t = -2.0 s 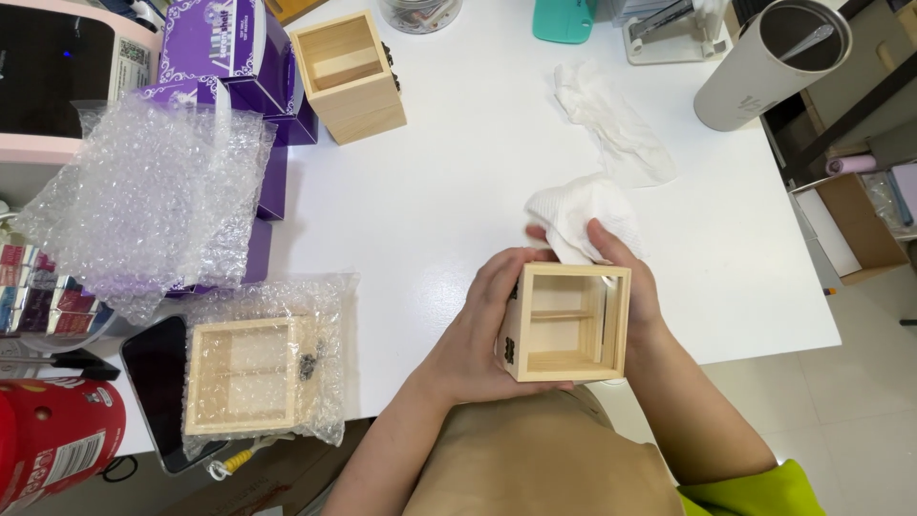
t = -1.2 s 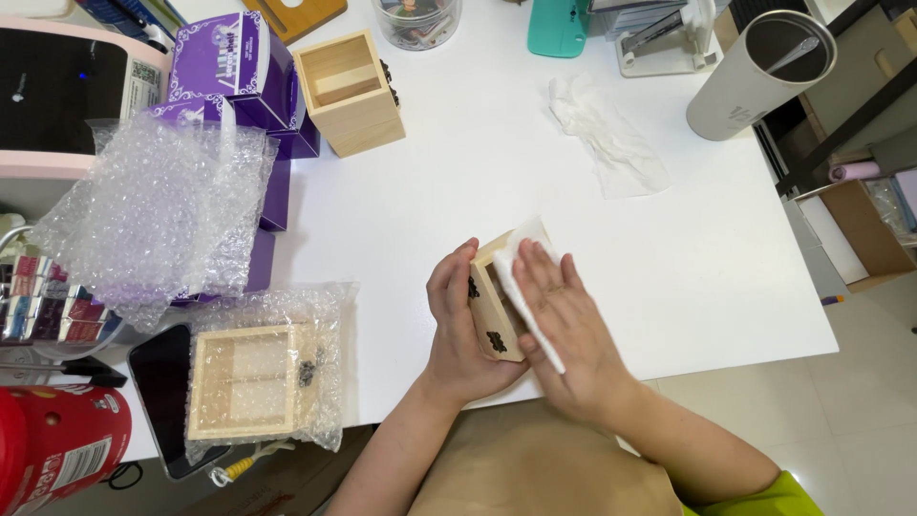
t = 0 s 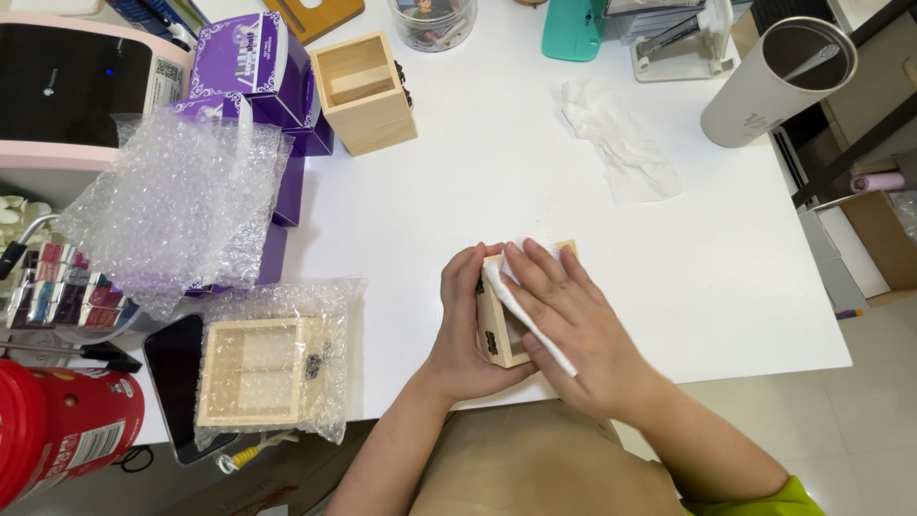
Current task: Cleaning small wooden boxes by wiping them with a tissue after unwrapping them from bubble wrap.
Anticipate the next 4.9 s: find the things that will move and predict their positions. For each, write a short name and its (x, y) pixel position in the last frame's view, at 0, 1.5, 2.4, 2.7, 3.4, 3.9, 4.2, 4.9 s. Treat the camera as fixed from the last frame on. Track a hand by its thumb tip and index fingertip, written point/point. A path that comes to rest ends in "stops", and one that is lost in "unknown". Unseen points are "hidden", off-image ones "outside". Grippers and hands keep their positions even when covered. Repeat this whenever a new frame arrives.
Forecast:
small wooden box with clear hinged lid: (509, 315) (535, 330) (538, 330) (540, 332) (540, 335) (543, 329) (534, 342) (524, 332)
white textured tissue: (527, 308) (565, 328) (580, 332) (578, 330) (565, 312) (594, 326) (642, 319) (551, 326)
left hand: (548, 358)/(482, 245) (555, 390)/(509, 262) (551, 392)/(501, 266) (553, 397)/(508, 265) (564, 387)/(519, 267) (549, 401)/(501, 261) (512, 412)/(495, 258) (551, 391)/(508, 259)
right hand: (527, 336)/(497, 275) (549, 315)/(535, 278) (554, 337)/(531, 299) (582, 298)/(541, 296) (538, 289)/(540, 289) (575, 289)/(568, 293) (602, 287)/(607, 267) (579, 315)/(526, 279)

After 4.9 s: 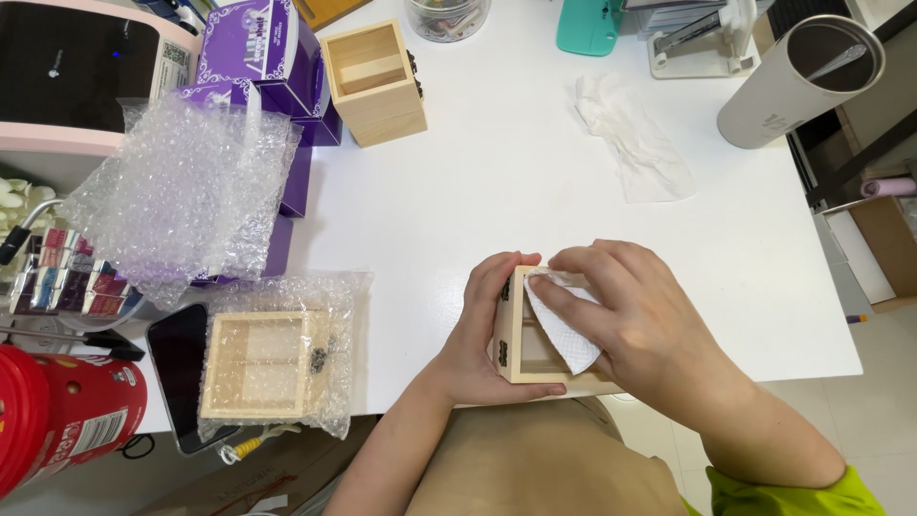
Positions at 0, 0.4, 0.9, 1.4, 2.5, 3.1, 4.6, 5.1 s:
small wooden box with clear hinged lid: (537, 333) (538, 329) (534, 326) (548, 327) (542, 297) (532, 298) (520, 281) (525, 286)
white textured tissue: (565, 327) (561, 333) (552, 328) (627, 309) (572, 390) (650, 345) (567, 315) (565, 327)
left hand: (564, 393)/(523, 257) (569, 386)/(525, 264) (568, 382)/(522, 259) (540, 399)/(504, 250) (549, 345)/(492, 277) (566, 355)/(465, 292) (552, 335)/(464, 283) (559, 345)/(474, 293)
right hand: (593, 316)/(541, 278) (560, 312)/(544, 293) (563, 311)/(553, 301) (611, 297)/(601, 277) (585, 364)/(544, 370) (696, 316)/(631, 300) (541, 352)/(524, 344) (553, 336)/(537, 331)

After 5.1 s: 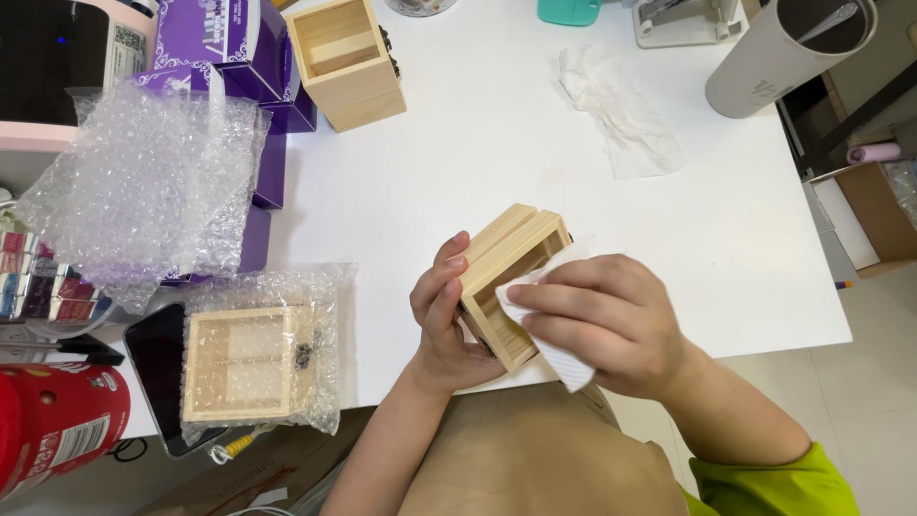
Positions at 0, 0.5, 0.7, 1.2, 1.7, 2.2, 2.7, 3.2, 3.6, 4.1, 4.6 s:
small wooden box with clear hinged lid: (510, 275) (525, 284) (525, 286) (507, 275) (490, 265) (483, 262) (486, 266) (493, 275) (497, 273) (490, 261) (524, 284)
white textured tissue: (552, 318) (572, 389) (620, 332) (582, 321) (591, 304) (577, 405) (553, 367) (599, 318) (574, 330) (666, 292) (604, 292)
left hand: (548, 333)/(457, 285) (527, 333)/(479, 296) (551, 341)/(472, 295) (542, 312)/(454, 291) (535, 298)/(440, 286) (526, 298)/(429, 287) (527, 302)/(439, 301) (540, 315)/(470, 325) (541, 317)/(494, 321) (531, 308)/(406, 241) (549, 357)/(454, 226)
right hand: (539, 328)/(523, 324) (565, 356)/(562, 358) (657, 314)/(623, 304) (579, 311)/(564, 304) (566, 296)/(570, 293) (571, 423)/(551, 400) (537, 386)/(519, 370) (574, 290)/(571, 291) (549, 309)/(547, 302) (657, 271)/(656, 248) (557, 358)/(564, 202)

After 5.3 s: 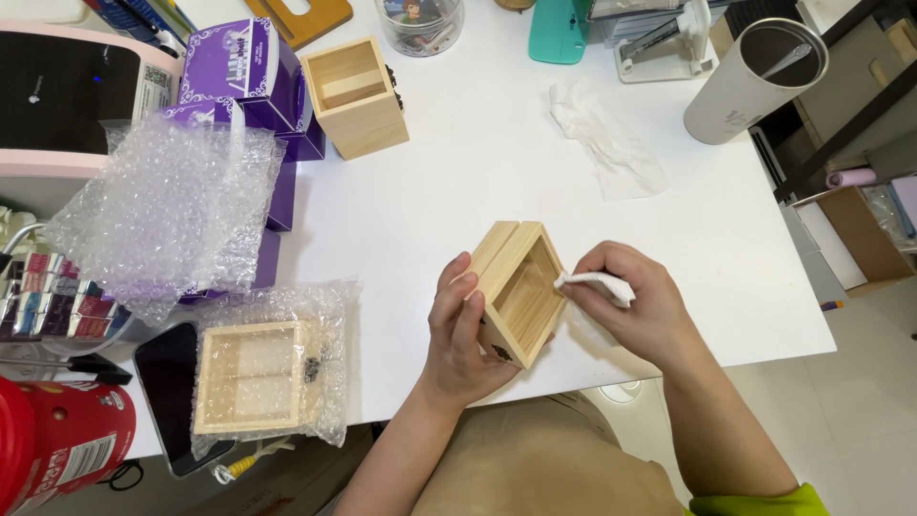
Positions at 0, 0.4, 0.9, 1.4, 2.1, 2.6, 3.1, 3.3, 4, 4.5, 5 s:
small wooden box with clear hinged lid: (516, 292) (523, 299) (531, 300) (531, 311) (460, 335) (484, 358) (484, 341) (478, 336) (487, 343) (488, 323) (469, 303)
white textured tissue: (602, 291) (625, 284) (603, 301) (591, 326) (620, 315) (443, 316) (480, 345) (509, 297) (516, 323) (590, 300) (522, 321)
left hand: (547, 333)/(481, 293) (548, 343)/(466, 275) (550, 373)/(466, 248) (551, 369)/(504, 245) (347, 324)/(454, 250) (385, 310)/(481, 266) (395, 302)/(491, 265) (398, 307)/(480, 265) (426, 351)/(480, 274) (439, 375)/(463, 257) (431, 362)/(430, 247)
right hand: (565, 289)/(574, 285) (588, 260)/(612, 257) (564, 364)/(567, 223) (576, 369)/(560, 240) (592, 332)/(591, 287) (448, 336)/(440, 333) (501, 328)/(474, 320) (530, 275)/(526, 296) (538, 325)/(504, 317) (610, 297)/(543, 271) (518, 332)/(515, 318)

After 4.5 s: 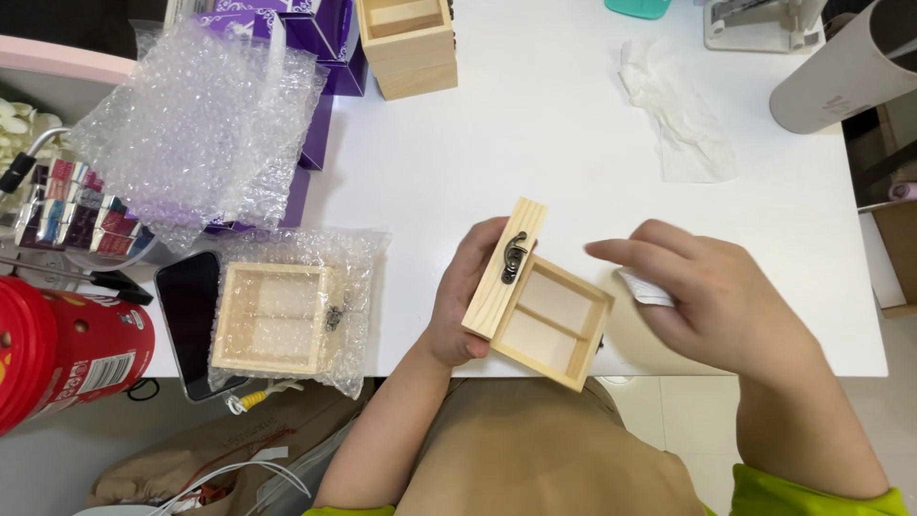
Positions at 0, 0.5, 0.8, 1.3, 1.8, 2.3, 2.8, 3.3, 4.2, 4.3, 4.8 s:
small wooden box with clear hinged lid: (536, 301) (513, 275) (503, 277) (526, 268) (545, 308) (555, 317) (549, 317) (548, 308) (537, 300) (538, 300) (538, 312)
white textured tissue: (645, 290) (558, 300) (562, 298) (589, 288) (637, 317) (617, 292) (608, 290) (616, 309) (556, 328) (562, 327) (557, 343)
left hand: (478, 349)/(514, 224) (467, 333)/(474, 208) (444, 283)/(480, 210) (540, 365)/(521, 221) (548, 348)/(493, 342) (545, 334)/(535, 371) (529, 333)/(526, 365) (550, 338)/(511, 317) (554, 314)/(481, 271) (554, 314)/(481, 268) (548, 321)/(464, 271)
right hand: (667, 289)/(599, 251) (553, 310)/(551, 296) (551, 314)/(555, 304) (590, 302)/(576, 290) (604, 280)/(601, 269) (585, 287)/(582, 286) (580, 297)/(569, 289) (622, 265)/(602, 256) (557, 286)/(539, 281) (562, 284)/(544, 280) (539, 300)/(535, 294)

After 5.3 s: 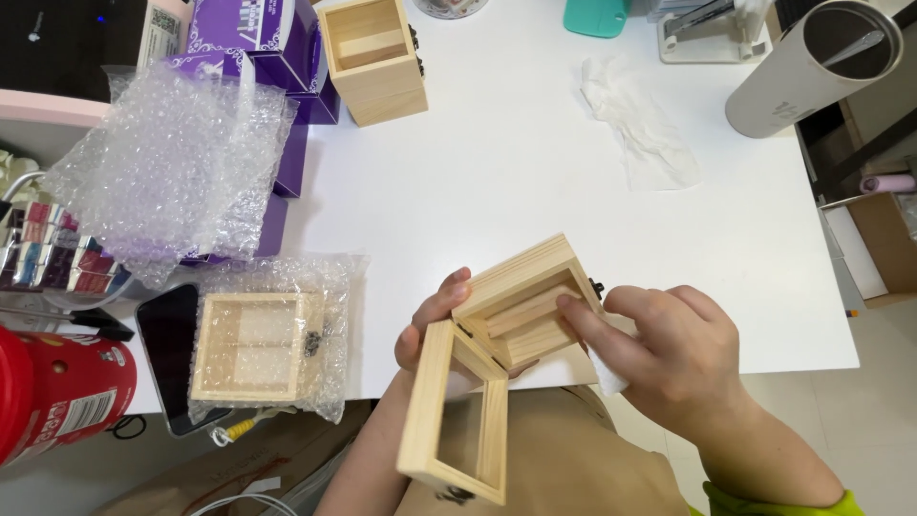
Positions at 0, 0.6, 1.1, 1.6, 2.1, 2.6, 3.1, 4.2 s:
small wooden box with clear hinged lid: (499, 353) (518, 343) (515, 353) (469, 327) (482, 320) (482, 299) (482, 305) (512, 273)
white textured tissue: (609, 365) (608, 349) (613, 364) (636, 383) (616, 356) (614, 350) (616, 371) (613, 278)
left hand: (525, 366)/(407, 331) (511, 358)/(439, 353) (523, 357)/(442, 344) (516, 373)/(428, 273) (507, 386)/(431, 247) (486, 373)/(436, 232) (487, 380)/(441, 228) (514, 336)/(426, 210)
right hand: (586, 311)/(570, 301) (601, 307)/(572, 283) (578, 306)/(584, 318) (636, 361)/(608, 295) (590, 326)/(583, 228) (582, 309)/(573, 224) (590, 328)/(587, 234) (582, 253)/(575, 210)

